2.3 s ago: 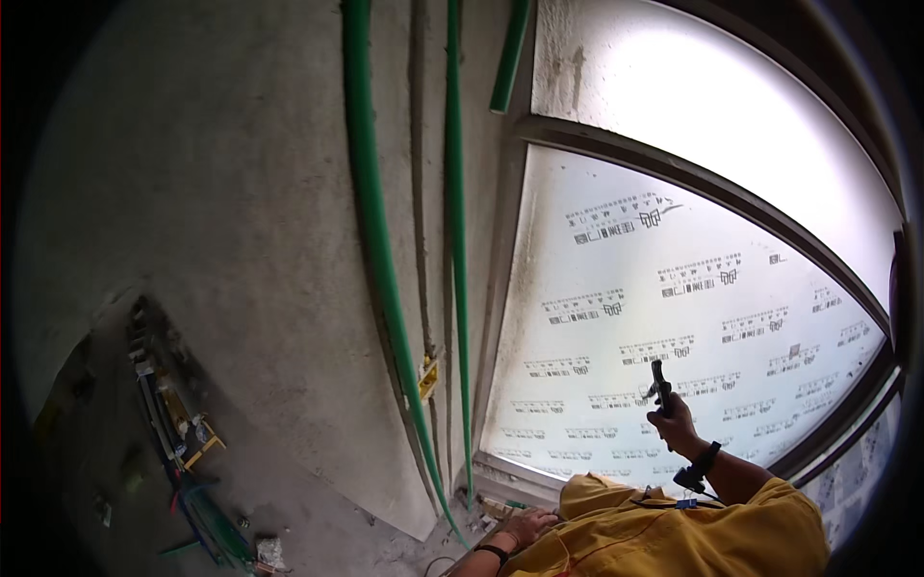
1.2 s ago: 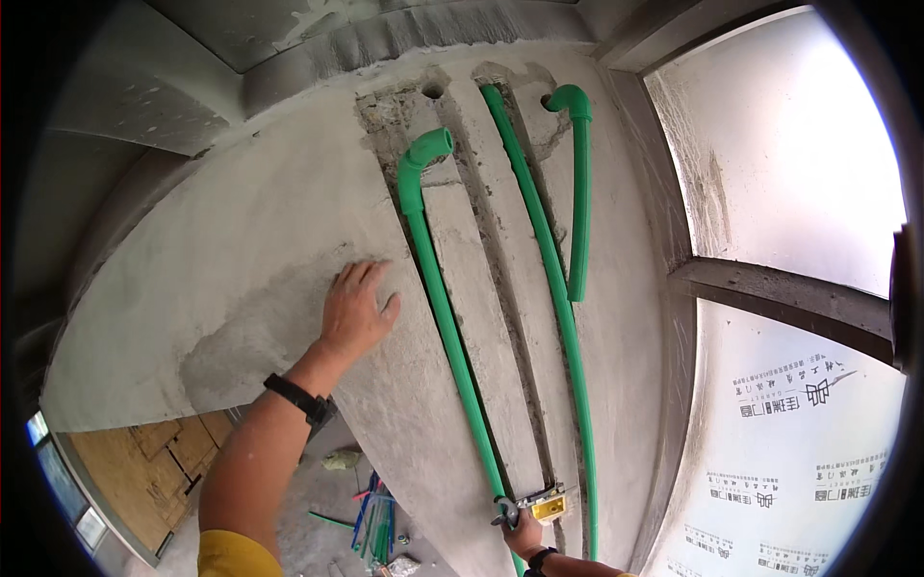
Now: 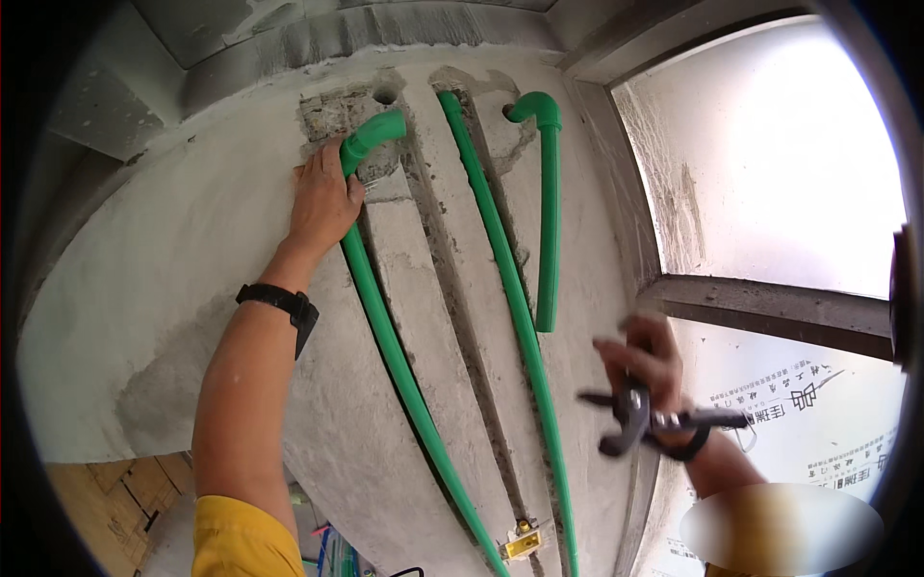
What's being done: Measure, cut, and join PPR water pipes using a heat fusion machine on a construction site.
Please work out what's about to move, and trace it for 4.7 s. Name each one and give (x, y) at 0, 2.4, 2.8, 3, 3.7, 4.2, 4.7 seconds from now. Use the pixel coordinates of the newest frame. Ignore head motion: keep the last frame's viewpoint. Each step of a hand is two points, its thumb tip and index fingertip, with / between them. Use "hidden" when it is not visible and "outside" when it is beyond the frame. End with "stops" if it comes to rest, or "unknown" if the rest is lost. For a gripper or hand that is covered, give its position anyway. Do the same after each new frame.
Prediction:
black pipe cutter: (642, 418) hidden hidden (446, 93) (510, 89) (471, 144) (452, 144)
long green pipe with curved elbow: (396, 361) hidden hidden (404, 362) (414, 349) (420, 341) (427, 337)
short green pipe with elbow: (550, 209) hidden hidden (395, 108) (433, 107) (438, 102) (435, 91)
right hand: (603, 368)/(600, 343) (483, 382)/(508, 366) (417, 172)/(455, 153) (403, 118)/(431, 112) (438, 114)/(458, 105) (400, 138)/(399, 133) (377, 136)/(374, 138)

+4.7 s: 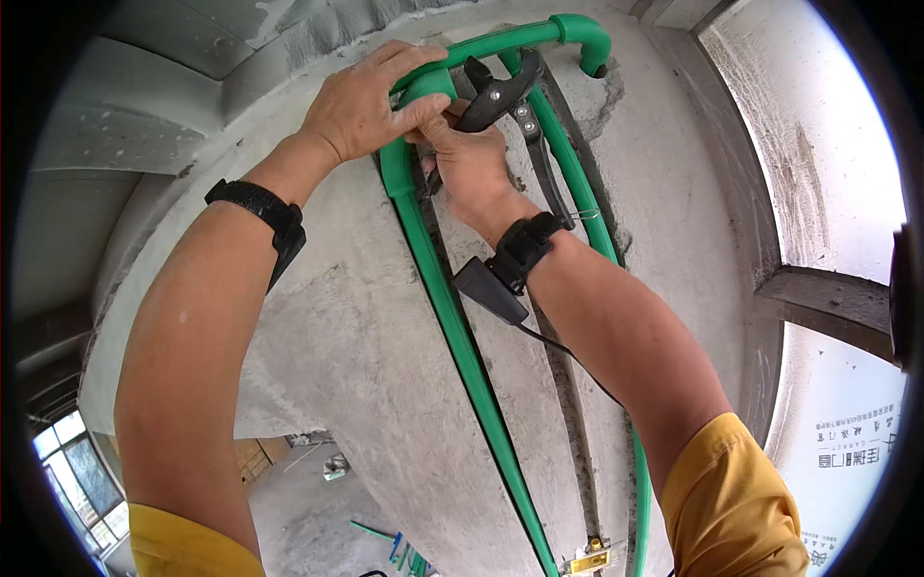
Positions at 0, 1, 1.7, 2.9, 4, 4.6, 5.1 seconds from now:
black pipe cutter: (508, 104) (549, 4) (658, 31) (657, 25) (652, 37) (656, 36) (662, 38)
long green pipe with curved elbow: (462, 353) (434, 365) (449, 341) (406, 378) (479, 364) (459, 362) (465, 365)
short green pipe with elbow: (476, 48) (488, 42) (483, 49) (472, 50) (460, 51) (355, 78) (445, 56)
left hand: (438, 88)/(438, 53) (427, 103)/(444, 59) (427, 116)/(438, 59) (436, 112)/(433, 64) (443, 104)/(463, 64) (424, 111)/(439, 73) (428, 111)/(439, 72)
right hand: (414, 106)/(415, 110) outside outside/(557, 9) outside/(564, 5) (579, 16)/(575, 5) outside (577, 3)/outside

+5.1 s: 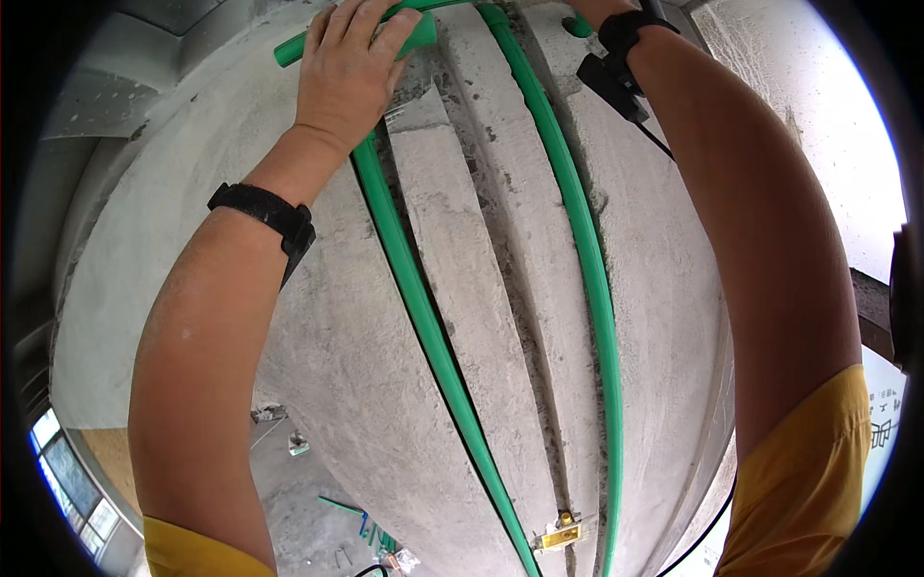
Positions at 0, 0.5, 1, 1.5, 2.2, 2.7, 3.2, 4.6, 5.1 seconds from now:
black pipe cutter: (653, 9) hidden hidden hidden outside (692, 445) (675, 512) (534, 123) (533, 119)
long green pipe with curved elbow: (427, 325) (429, 321) (435, 312) (425, 308) (415, 296) (445, 380) stops
short green pipe with elbow: (419, 4) (405, 6) (421, 1) outside (449, 10) (496, 36) (506, 45) (504, 59) (509, 58)
left hand: (394, 56)/(410, 13) (400, 62)/(421, 18) (404, 58)/(411, 16) (391, 56)/(408, 12) (381, 60)/(410, 20) (400, 111)/(441, 75) (416, 118)/(457, 88) (422, 132)/(464, 95) (426, 140)/(462, 98)
right hand: outside outside outside outside outside (644, 466)/(641, 465) (675, 540)/(687, 523) (554, 175)/(554, 168) (538, 162)/(542, 167)

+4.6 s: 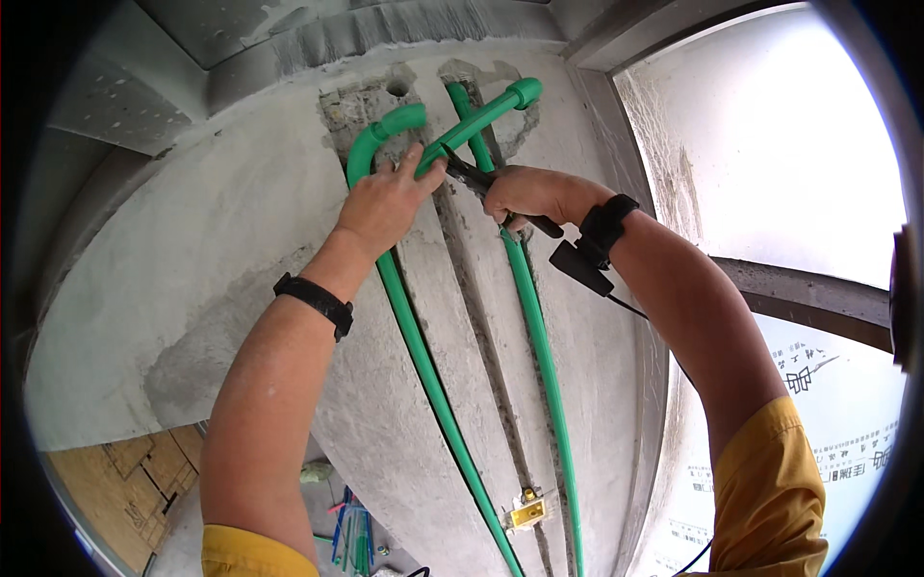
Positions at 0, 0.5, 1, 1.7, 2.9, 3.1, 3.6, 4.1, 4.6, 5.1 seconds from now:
black pipe cutter: (484, 182) (483, 178) (479, 173) (473, 190) (467, 183) (465, 187) (483, 194) (531, 469) (555, 557) (560, 562)
short green pipe with elbow: (465, 130) (468, 128) (473, 128) (474, 127) (472, 127) (471, 127) (492, 126) (501, 113) stops
left hand: (408, 186)/(438, 161) (410, 191)/(436, 162) (416, 185)/(425, 158) (465, 165)/(404, 158) (453, 146)/(412, 135) (456, 150)/(404, 136) (461, 152)/(432, 186) (462, 481)/(455, 482) outside outside
right hand: (496, 217)/(496, 211) (485, 208)/(488, 210) (491, 211)/(488, 209) (478, 222)/(483, 214) (475, 216)/(484, 210) (466, 219)/(488, 222) (475, 230)/(515, 237) (540, 504)/(546, 508) outside outside

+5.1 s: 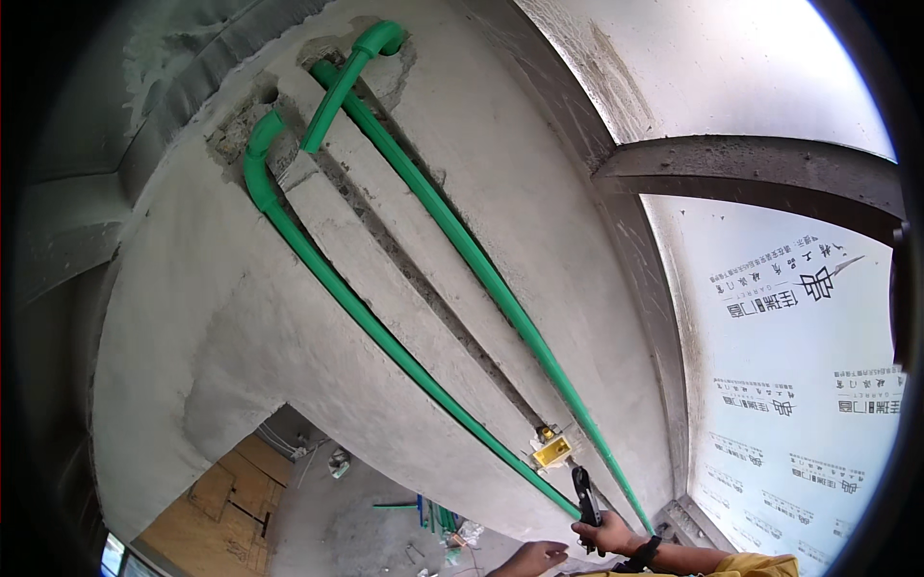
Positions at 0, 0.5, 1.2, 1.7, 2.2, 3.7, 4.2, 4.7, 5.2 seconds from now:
black pipe cutter: (586, 502) (614, 509) (635, 493) (649, 523) (670, 523) (678, 534) (697, 536) (683, 539) (688, 534)
long straight green pipe: (498, 288) (502, 296) (519, 312) (536, 343) (528, 349) (549, 345) (557, 348) (555, 351) (548, 350)
left hand: (563, 554)/(563, 542) (521, 371)/(537, 334) (517, 363)/(537, 336) (527, 388)/(537, 373) (526, 405)/(533, 380) (544, 373)/(569, 349) (547, 379)/(571, 355) stops
right hand: (572, 528)/(583, 537) (604, 529)/(610, 536) (624, 510)/(627, 520) (642, 541)/(647, 549) (659, 539)/(663, 547) (666, 548)/(667, 559) (682, 548)/(679, 559) (672, 550)/(671, 564) (673, 550)/(673, 559)

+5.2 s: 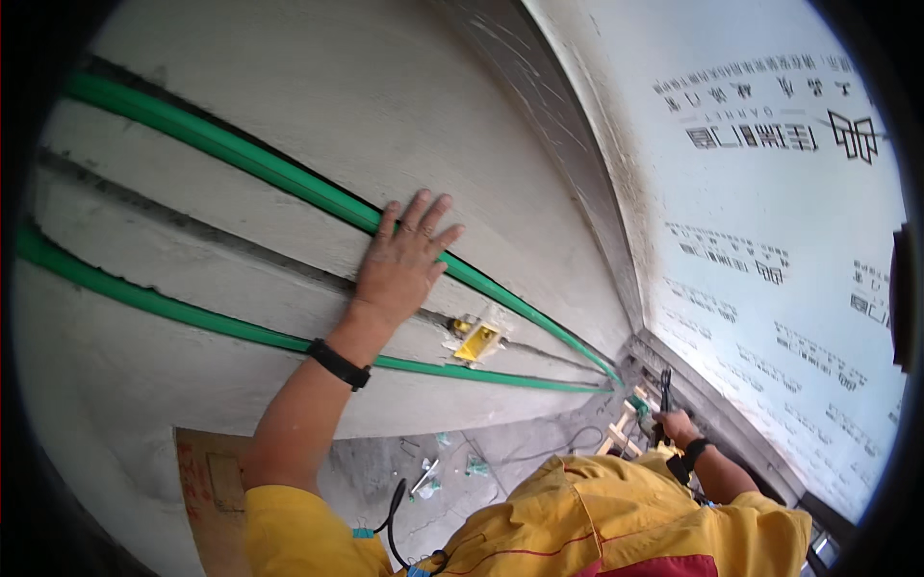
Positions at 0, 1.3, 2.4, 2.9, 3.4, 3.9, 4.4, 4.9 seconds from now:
black pipe cutter: (666, 398) (660, 350) (552, 383) (544, 366) (569, 383) (667, 441) (626, 483) hidden
long straight green pipe: (407, 242) (260, 162) (291, 186) stops
left hand: (446, 265)/(463, 225) (463, 245)/(466, 204) (564, 417)/(575, 410) (566, 431)/(574, 430) (579, 438)/(583, 441) (559, 484)/(553, 477) (574, 494)/(566, 482) (575, 495)/(568, 482)
right hand: (653, 419)/(656, 428) (654, 385)/(653, 402) (546, 401)/(557, 421) (535, 391)/(547, 402) (553, 409)/(566, 411) (654, 437)/(659, 455) (618, 493)/(622, 499) (630, 431)/(627, 435)

